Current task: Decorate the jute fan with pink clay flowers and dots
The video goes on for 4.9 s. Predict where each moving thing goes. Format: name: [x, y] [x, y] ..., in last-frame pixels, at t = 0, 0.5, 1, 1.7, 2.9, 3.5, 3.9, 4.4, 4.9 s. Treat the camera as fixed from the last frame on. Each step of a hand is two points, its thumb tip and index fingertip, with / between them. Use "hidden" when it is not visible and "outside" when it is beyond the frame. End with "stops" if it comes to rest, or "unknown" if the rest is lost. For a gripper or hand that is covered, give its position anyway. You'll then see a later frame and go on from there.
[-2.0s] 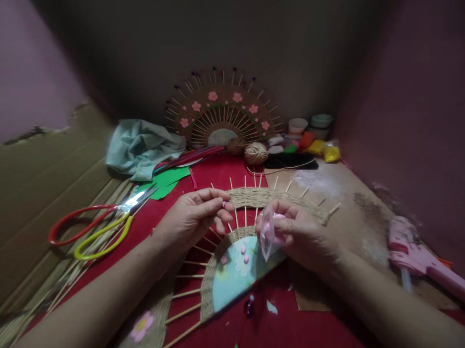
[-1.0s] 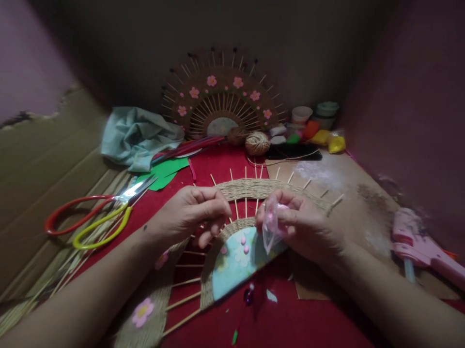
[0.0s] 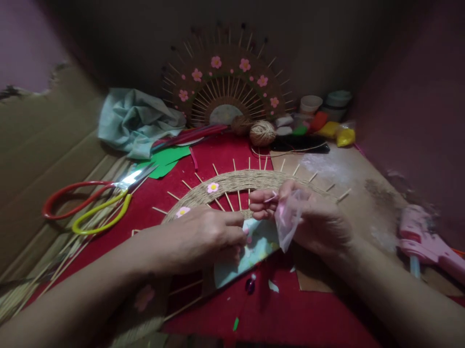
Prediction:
small plastic bag of pink clay: [288, 217] [292, 226] [290, 238] [268, 212] [262, 211] [261, 212] [262, 211] [262, 212] [263, 208]
left hand: [237, 249]/[244, 254] [241, 210]/[242, 211] [244, 212]/[253, 211] [243, 198]/[247, 190] [242, 207]/[251, 197] [251, 208]/[241, 199] [247, 206]/[246, 209] [246, 209]/[239, 202] [247, 206]/[235, 199]
right hand: [287, 206]/[291, 202] [286, 209]/[289, 208] [283, 219]/[283, 216] [269, 201]/[270, 197] [264, 206]/[260, 196] [258, 208]/[254, 197] [259, 205]/[257, 197] stops

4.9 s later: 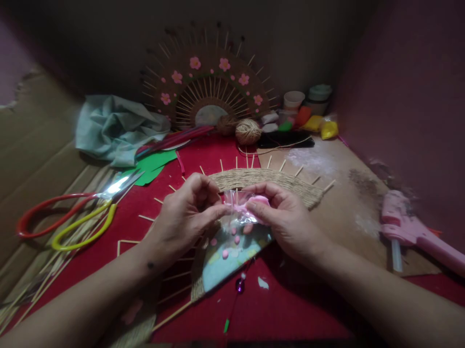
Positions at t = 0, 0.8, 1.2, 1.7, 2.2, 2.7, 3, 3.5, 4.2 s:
small pink clay ball: hidden hidden hidden hidden hidden hidden hidden [207, 181] [214, 189]
left hand: [231, 207]/[219, 200] [228, 215]/[237, 208] [226, 218]/[238, 211] [229, 220]/[238, 210] [225, 215]/[231, 209] [228, 216]/[236, 213] [230, 214]/[233, 219] [214, 181]/[207, 186] [217, 187]/[213, 192]

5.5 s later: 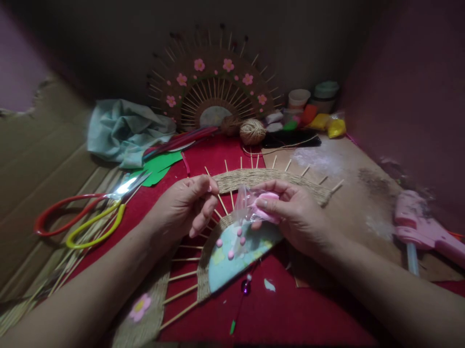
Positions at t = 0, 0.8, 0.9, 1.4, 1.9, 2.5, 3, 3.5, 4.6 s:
small plastic bag of pink clay: [259, 206] [260, 204] [260, 203] [256, 206] [255, 207] [255, 210] [258, 205] [263, 195] [307, 157]
small pink clay ball: [210, 188] [213, 185] hidden hidden hidden hidden [223, 198] [222, 196] [216, 198]
left hand: [215, 179]/[219, 193] [218, 186]/[224, 187] [222, 192]/[225, 192] [233, 209]/[236, 206] [232, 213]/[236, 209] [234, 222]/[244, 215] [226, 201]/[224, 202] [225, 199]/[230, 196] [216, 193]/[219, 189]
right hand: [254, 203]/[256, 192] [255, 199]/[256, 190] [256, 199]/[256, 190] [251, 202]/[254, 193] [249, 205]/[251, 196] [241, 213]/[244, 200] [249, 205]/[251, 193] [248, 213]/[253, 186] [295, 156]/[290, 137]

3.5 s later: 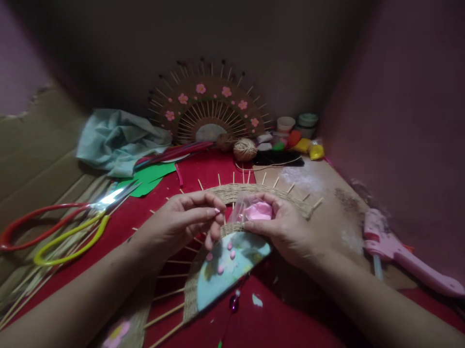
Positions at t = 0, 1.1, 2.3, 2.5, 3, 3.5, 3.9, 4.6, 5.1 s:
small plastic bag of pink clay: [254, 210] [295, 175] [321, 168] stops
small pink clay ball: [217, 210] [218, 209] hidden hidden hidden [201, 192] [225, 199] [239, 185] [242, 189]
left hand: [220, 213]/[225, 210] [212, 207]/[215, 204] [188, 182]/[185, 184] [191, 187]/[185, 182] [193, 183]/[198, 180] [201, 184]/[207, 193] [226, 203]/[227, 183] [216, 172]/[216, 167] [221, 180]/[221, 169]
right hand: [241, 227]/[245, 201] [283, 176]/[278, 160] [255, 218]/[244, 212] [253, 220]/[241, 216] [255, 218]/[243, 214] [256, 217]/[244, 214] [229, 202]/[227, 205] [237, 179]/[236, 180] [235, 189]/[241, 184]

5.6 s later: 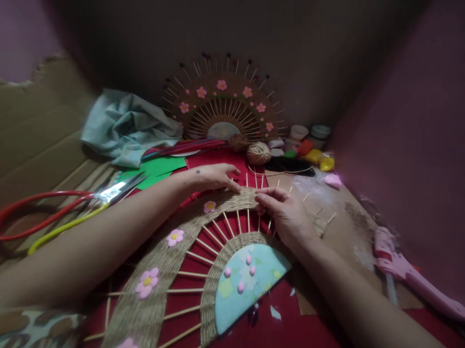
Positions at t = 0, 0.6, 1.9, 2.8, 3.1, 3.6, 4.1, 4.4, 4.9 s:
small pink clay ball: [248, 260] [248, 260] [248, 260] [248, 266] [248, 266] [250, 204] [243, 206] stops
small pink clay ball: [256, 196] [231, 187] [233, 201] stops
left hand: [243, 190]/[240, 176] [247, 180]/[245, 189] [249, 180]/[244, 188] [248, 189]/[244, 185] [248, 191]/[248, 187] [252, 195]/[253, 178] unknown
right hand: [256, 195]/[258, 195] [238, 198]/[233, 188] [245, 204]/[230, 206] [257, 261]/[247, 273] [257, 259]/[249, 272] [250, 207]/[249, 209] [245, 205]/[243, 206] [244, 206]/[241, 207] [245, 207]/[237, 206]

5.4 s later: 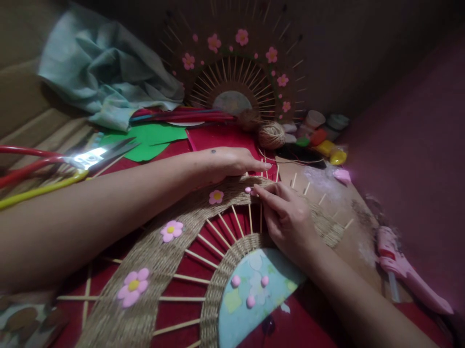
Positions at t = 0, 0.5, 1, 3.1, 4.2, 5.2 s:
small pink clay ball: [251, 301] [251, 301] [251, 301] [251, 293] [253, 180] [254, 182]
small pink clay ball: [264, 280] [266, 276] [271, 188] [258, 186] stops
right hand: [266, 200]/[248, 189] [273, 281]/[262, 285] [273, 193]/[268, 195] [259, 295]/[254, 307] [262, 183]/[248, 182] [259, 227]/[247, 230]

